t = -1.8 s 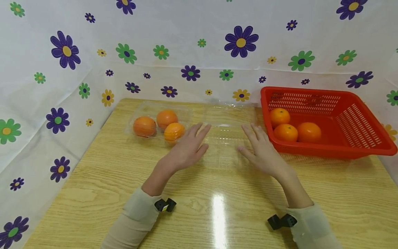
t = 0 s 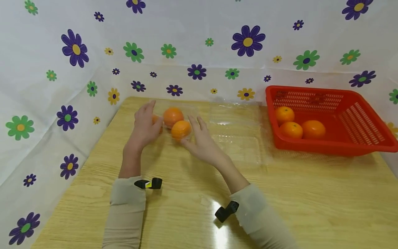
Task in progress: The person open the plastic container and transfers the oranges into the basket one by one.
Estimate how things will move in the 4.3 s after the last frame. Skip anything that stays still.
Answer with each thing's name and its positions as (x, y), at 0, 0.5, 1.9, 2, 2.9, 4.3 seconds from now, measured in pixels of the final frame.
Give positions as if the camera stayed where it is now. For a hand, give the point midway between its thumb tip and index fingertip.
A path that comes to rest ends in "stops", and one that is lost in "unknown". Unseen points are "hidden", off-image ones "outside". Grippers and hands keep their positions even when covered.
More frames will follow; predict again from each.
left hand: (155, 110) (145, 114) (146, 124) (146, 124) (148, 124) (150, 123)

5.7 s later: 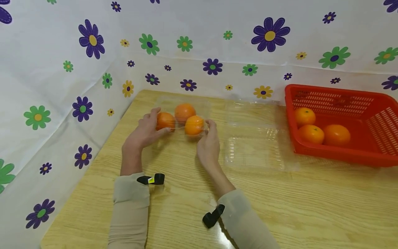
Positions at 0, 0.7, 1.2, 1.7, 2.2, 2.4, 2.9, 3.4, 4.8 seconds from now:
clear plastic clamshell container: (178, 118) (179, 118) (179, 118) (180, 118) (180, 118) (179, 118) (181, 117) (185, 118) (190, 126)
left hand: (161, 119) (160, 119) (161, 119) (160, 117) (159, 117) (160, 117) (151, 113) (156, 120) (158, 135)
right hand: (201, 127) (200, 128) (198, 131) (190, 130) (187, 138) (187, 138) (193, 129) (198, 111) (211, 110)

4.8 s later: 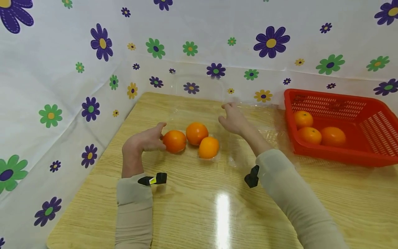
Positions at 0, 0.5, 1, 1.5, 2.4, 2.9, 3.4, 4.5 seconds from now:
left hand: (163, 136) (162, 137) (162, 137) (162, 135) (163, 126) stops
right hand: (214, 112) (215, 118) (213, 118) (213, 119) (209, 124) (201, 138) (196, 144) (196, 143)

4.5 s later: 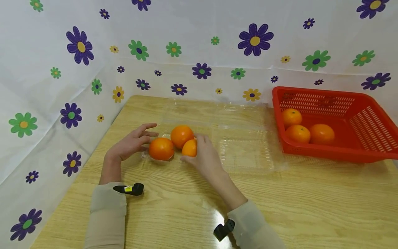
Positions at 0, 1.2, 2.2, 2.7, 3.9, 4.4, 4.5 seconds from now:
yellowish orange: (192, 149) (191, 150) (189, 151) (187, 151) (187, 146) (193, 139) (197, 136)
right hand: (182, 146) (182, 148) (175, 149) (175, 149) (179, 146) (185, 140) (188, 137)

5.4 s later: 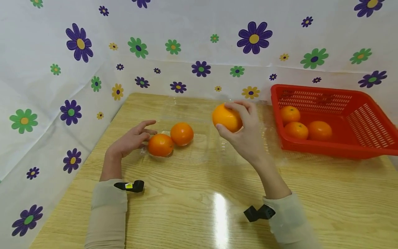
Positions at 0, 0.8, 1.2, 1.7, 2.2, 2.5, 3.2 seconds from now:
yellowish orange: (227, 118) (280, 109) (303, 111) (329, 115) (348, 120) (352, 123) hidden
right hand: (214, 117) (266, 107) (287, 110) (312, 112) (332, 115) (338, 119) unknown

